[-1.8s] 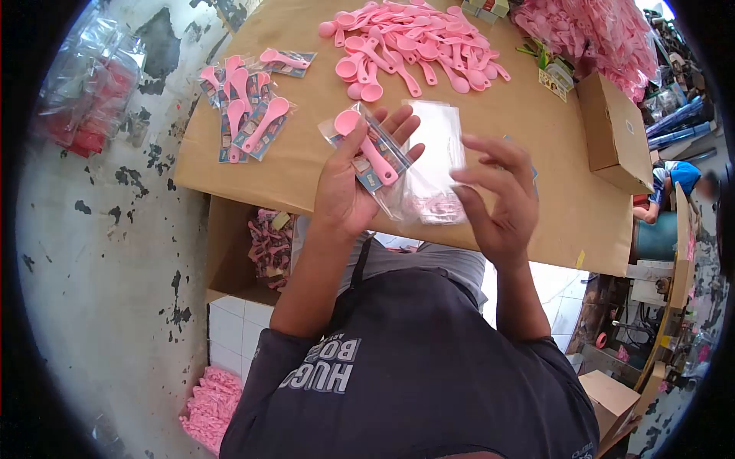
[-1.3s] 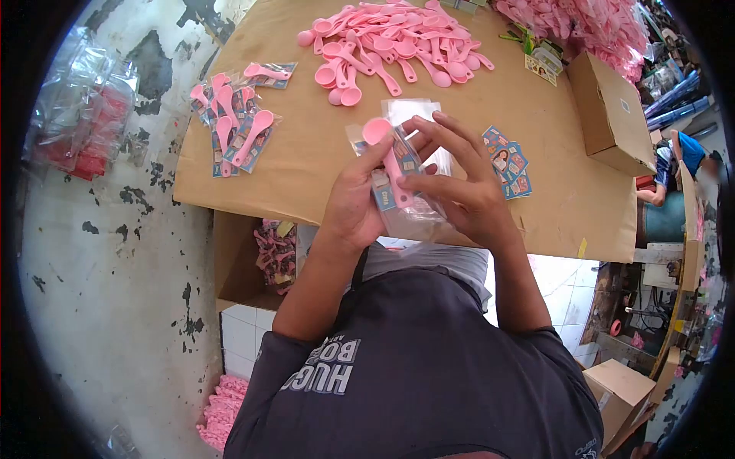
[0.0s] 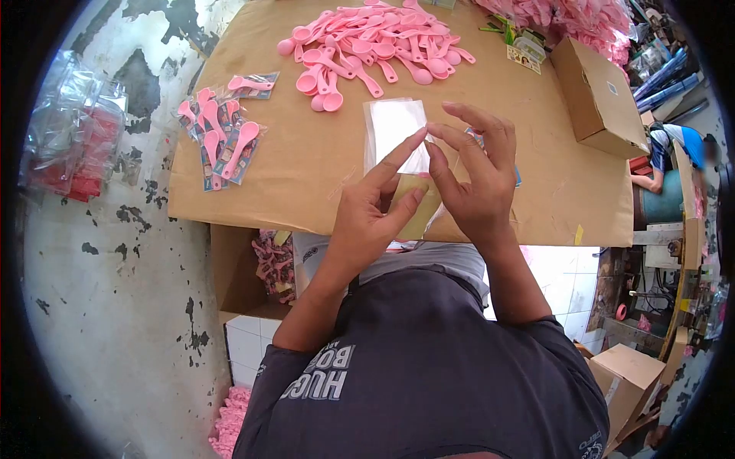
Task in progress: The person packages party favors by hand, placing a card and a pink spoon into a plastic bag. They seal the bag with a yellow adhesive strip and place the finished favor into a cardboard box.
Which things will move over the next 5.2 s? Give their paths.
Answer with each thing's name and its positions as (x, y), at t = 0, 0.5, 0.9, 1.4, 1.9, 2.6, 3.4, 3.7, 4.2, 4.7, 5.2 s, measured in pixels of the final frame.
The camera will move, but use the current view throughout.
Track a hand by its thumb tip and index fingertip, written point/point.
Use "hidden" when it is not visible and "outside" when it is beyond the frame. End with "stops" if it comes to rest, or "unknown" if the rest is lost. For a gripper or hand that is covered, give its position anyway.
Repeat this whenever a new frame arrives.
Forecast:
clear packet with pink spoon and card: (416, 204) (413, 209) (394, 198) (414, 201) (416, 218) (415, 197) (256, 141) stops
clear plastic bag: hidden hidden hidden hidden hidden hidden (401, 159) (401, 159) (380, 141) (356, 141) (349, 145)
blue printed card with yellow back: (477, 141) (477, 141) (477, 141) (477, 141) (477, 141) (478, 140) (479, 139) (483, 142) (498, 143) (410, 169) (422, 164)
left hand: (420, 189)/(413, 130) (409, 200)/(407, 146) (379, 176)/(384, 151) (396, 178)/(401, 159) (380, 197)/(379, 186) (394, 201)/(404, 178) (232, 156)/(228, 131) (375, 154)/(355, 153) (369, 143)/(367, 147) (345, 139)/(351, 141) (345, 141)/(348, 129)
right hand: (438, 146)/(436, 124) (461, 131)/(465, 117) (468, 155)/(464, 149) (436, 172)/(429, 164) (439, 176)/(429, 182) (435, 172)/(449, 133) (493, 142)/(503, 134) (489, 149)/(513, 132) (510, 148)/(520, 150) (432, 164)/(432, 167) (436, 165)/(430, 165)

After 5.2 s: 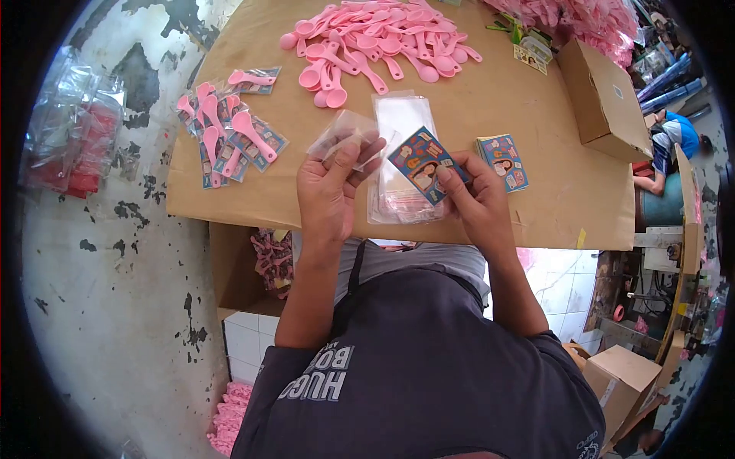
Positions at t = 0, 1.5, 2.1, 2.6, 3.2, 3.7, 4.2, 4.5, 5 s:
clear plastic bag: (354, 145) (394, 164) (374, 157) (379, 193) (322, 179) (292, 184) (290, 179) (290, 186) (321, 210)
blue printed card with yellow back: (428, 165) (418, 175) (395, 164) (364, 182) (309, 171) (276, 179) (275, 172) (275, 180) (305, 200)
pink plastic spoon: hidden hidden hidden hidden hidden (375, 63) (391, 57) (405, 211) (349, 220)
left hand: (350, 140)/(352, 127) (395, 158)/(396, 139) (409, 165)/(397, 126) (361, 157)/(350, 106) (312, 146)/(321, 125) (268, 155)/(282, 140) (268, 156)/(282, 140) (261, 166)/(273, 144) (287, 188)/(310, 154)
right hand: (443, 166)/(436, 166) (438, 177)/(432, 174) (428, 166)/(424, 157) (395, 186)/(415, 190) (389, 198)/(377, 183) (368, 77)/(379, 65) (407, 76)/(412, 70) (423, 236)/(416, 219) (392, 247)/(383, 224)

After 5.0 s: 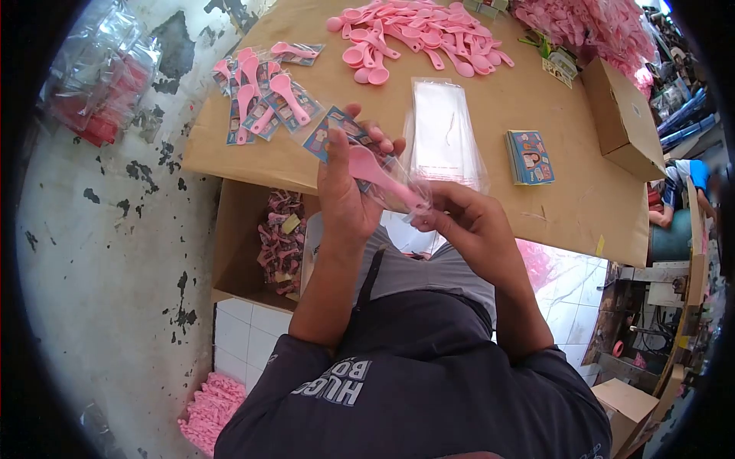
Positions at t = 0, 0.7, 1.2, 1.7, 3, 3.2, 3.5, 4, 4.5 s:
clear plastic bag: (358, 156) (399, 169) (441, 205) (436, 203) (439, 217) (440, 214) (443, 210) (455, 221) (457, 213)
blue printed card with yellow back: (343, 143) (395, 165) (433, 202) (435, 207) (438, 219) (439, 216) (443, 213) (455, 223) (456, 216)
pink plastic spoon: (382, 178) (396, 160) (443, 192) hidden hidden hidden hidden hidden hidden
left hand: (327, 129)/(354, 105) (397, 142)/(420, 129) (405, 155)/(442, 149) (442, 181)/(444, 152) (447, 192)/(449, 175) (441, 191)/(444, 175) (426, 184)/(432, 169) (427, 194)/(436, 187) (442, 192)/(433, 151)
right hand: (425, 211)/(417, 188) (457, 242)/(458, 223) (460, 219)/(450, 199) (466, 190)/(492, 146) (549, 180)/(547, 182) (480, 187)/(473, 184) (474, 185)/(465, 177) (490, 192)/(481, 193) (476, 189)/(481, 169)

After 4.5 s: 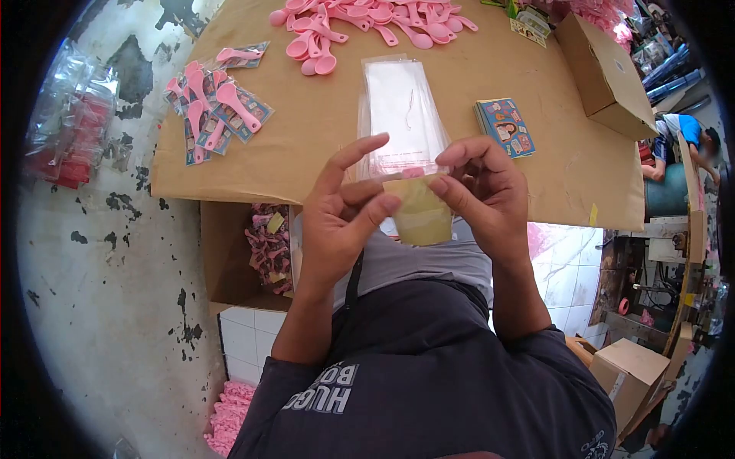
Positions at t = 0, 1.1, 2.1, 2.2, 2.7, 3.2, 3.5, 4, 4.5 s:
clear packet with pink spoon and card: (240, 109) (240, 109) (240, 109) (240, 109) (232, 130) (226, 150) (202, 199) hidden hidden
clear plastic bag: (420, 208) (337, 173) (224, 83) (224, 83) (244, 85) (204, 145) (169, 199) hidden hidden
blue printed card with yellow back: (420, 210) (340, 175) (226, 83) (226, 83) (245, 85) (205, 145) (169, 198) hidden hidden
pink plastic spoon: hidden (307, 160) (221, 83) (221, 83) (211, 115) (203, 145) (169, 199) hidden hidden
bunch of packaged pink spoons: (204, 112) (204, 112) (204, 112) (204, 112) (206, 117) (206, 177) (190, 232) (259, 253) (259, 253)
clear packet with pink spoon and card: (240, 55) (240, 55) (240, 55) (240, 55) (240, 55) (240, 55) (240, 55) (240, 55) (205, 71)
small bunch of packaged pink spoons: hidden hidden hidden hidden hidden (135, 150) (135, 150) (135, 150) (185, 92)
left hand: (397, 190)/(382, 143) (327, 183)/(307, 146) (189, 143)/(168, 128) (188, 151)/(165, 139) (172, 204)/(155, 210) (169, 212)/(177, 190) (171, 257)/(169, 234) (251, 266)/(262, 264) (303, 270)/(289, 255)
right hand: (437, 179)/(441, 155) (608, 142)/(620, 120) (297, 177)/(268, 111) (257, 164)/(226, 93) (189, 155)/(174, 111) (182, 222)/(157, 188) (173, 277)/(149, 253) (144, 203)/(125, 169) (180, 101)/(190, 53)

